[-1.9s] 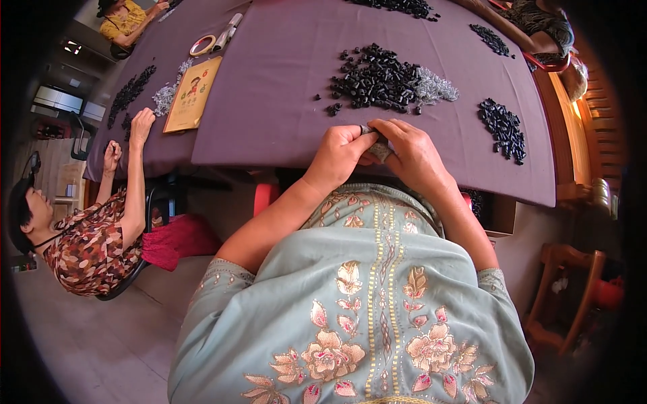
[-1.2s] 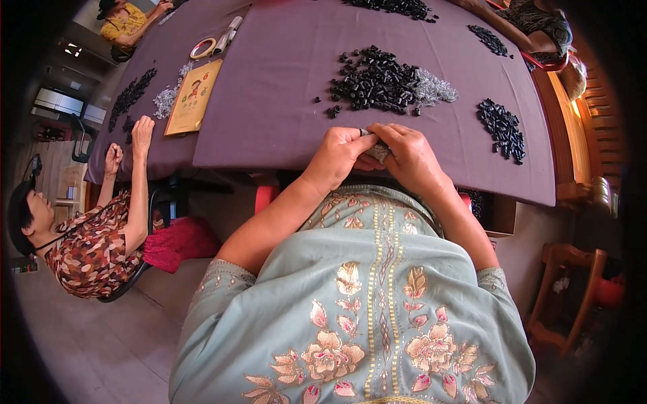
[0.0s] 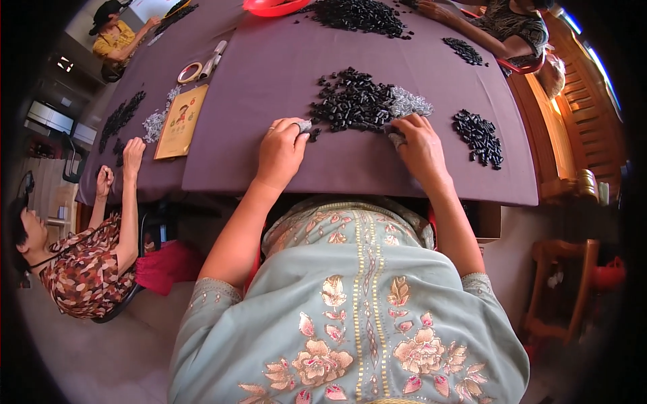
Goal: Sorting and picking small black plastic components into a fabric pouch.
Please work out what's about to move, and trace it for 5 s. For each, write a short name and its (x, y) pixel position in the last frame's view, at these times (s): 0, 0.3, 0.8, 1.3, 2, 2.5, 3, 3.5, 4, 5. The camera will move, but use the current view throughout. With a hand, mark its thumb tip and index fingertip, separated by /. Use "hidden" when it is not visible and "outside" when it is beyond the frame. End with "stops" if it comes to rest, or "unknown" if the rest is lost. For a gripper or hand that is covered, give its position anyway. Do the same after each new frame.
left hand: (305, 136)/(304, 129) (302, 136)/(300, 125) (297, 129)/(296, 127) (322, 137)/(322, 129) (353, 147)/(344, 141) (344, 136)/(338, 136) (351, 141)/(355, 136) (351, 139)/(356, 129) (352, 141)/(354, 135) (333, 173)/(340, 176)
right hand: (403, 141)/(394, 123) (401, 143)/(390, 122) (382, 153)/(366, 133) (392, 148)/(377, 129) (395, 152)/(387, 139) (387, 149)/(382, 138) (374, 154)/(369, 145) (370, 156)/(367, 147) (368, 156)/(365, 147) (356, 177)/(343, 171)

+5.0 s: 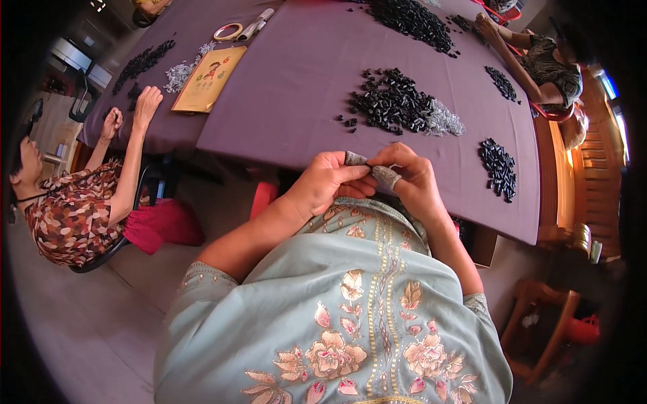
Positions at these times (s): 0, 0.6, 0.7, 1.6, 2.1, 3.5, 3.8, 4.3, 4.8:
left hand: (364, 166)/(369, 171) (345, 143)/(348, 143) (347, 143)/(350, 144) (385, 148)/(387, 149) (384, 150)/(386, 151) (380, 142)/(387, 142) (378, 142)/(384, 141) (381, 139)/(386, 148) (375, 137)/(384, 144)
right hand: (385, 176)/(374, 167) (371, 142)/(367, 130) (374, 143)/(371, 131) (395, 152)/(391, 141) (393, 151)/(392, 143) (383, 163)/(383, 128) (382, 160)/(384, 133) stops

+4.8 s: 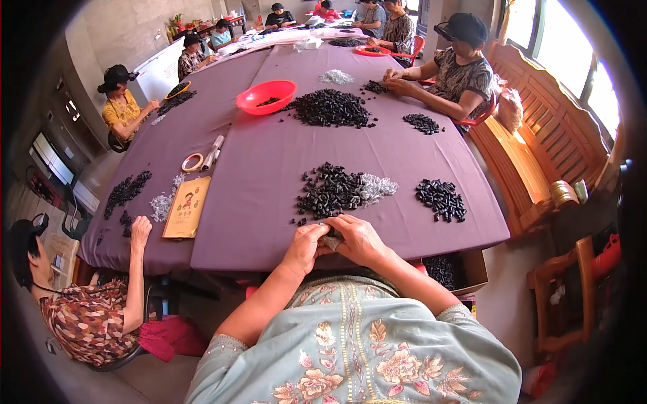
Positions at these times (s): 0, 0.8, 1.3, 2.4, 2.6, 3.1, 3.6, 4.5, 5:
left hand: (325, 226)/(333, 228) (332, 227)/(335, 233) (331, 226)/(335, 231) (332, 234)/(337, 236) (331, 230)/(337, 234) (329, 232)/(336, 235) (332, 235)/(340, 237) stops
right hand: (333, 243)/(328, 222) (335, 244)/(330, 225) (334, 243)/(327, 223) (336, 243)/(323, 224) (336, 243)/(323, 222) (338, 241)/(325, 222) (336, 229)/(331, 227) (342, 230)/(339, 231) (338, 229)/(335, 231)

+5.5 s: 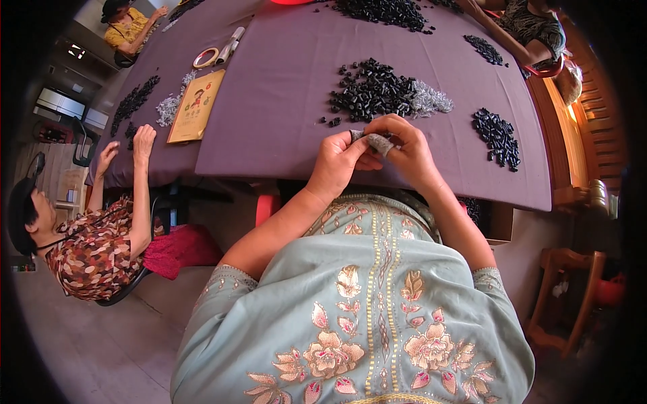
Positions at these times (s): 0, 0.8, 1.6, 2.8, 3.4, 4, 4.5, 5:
left hand: (367, 138)/(375, 144) (353, 124)/(363, 128) (378, 146)/(384, 148) (369, 135)/(380, 139) (371, 139)/(380, 146) (373, 133)/(383, 137) (380, 137)/(386, 146) (378, 140)/(385, 148)
right hand: (379, 144)/(370, 133) (365, 159)/(359, 144) (382, 140)/(383, 138) (375, 154)/(377, 135) (379, 156)/(378, 139) (380, 154)/(374, 131) stops

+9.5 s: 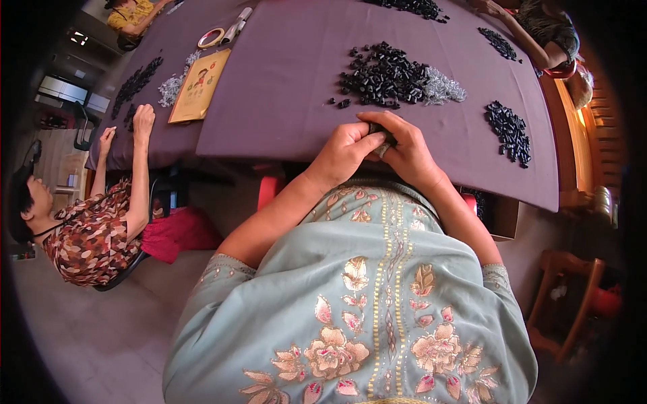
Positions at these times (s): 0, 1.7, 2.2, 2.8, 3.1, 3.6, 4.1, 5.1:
left hand: (381, 134)/(389, 140) (378, 130)/(382, 145) (377, 128)/(379, 140) (371, 128)/(379, 136) (371, 127)/(380, 135) (375, 123)/(385, 133) (379, 126)/(386, 133) (375, 120)/(381, 123)
right hand: (381, 147)/(365, 116) (385, 132)/(365, 114) (386, 126)/(382, 121) (388, 133)/(379, 123) (391, 138)/(382, 124) (395, 135)/(384, 121) (397, 138)/(386, 124) (385, 140)/(376, 105)

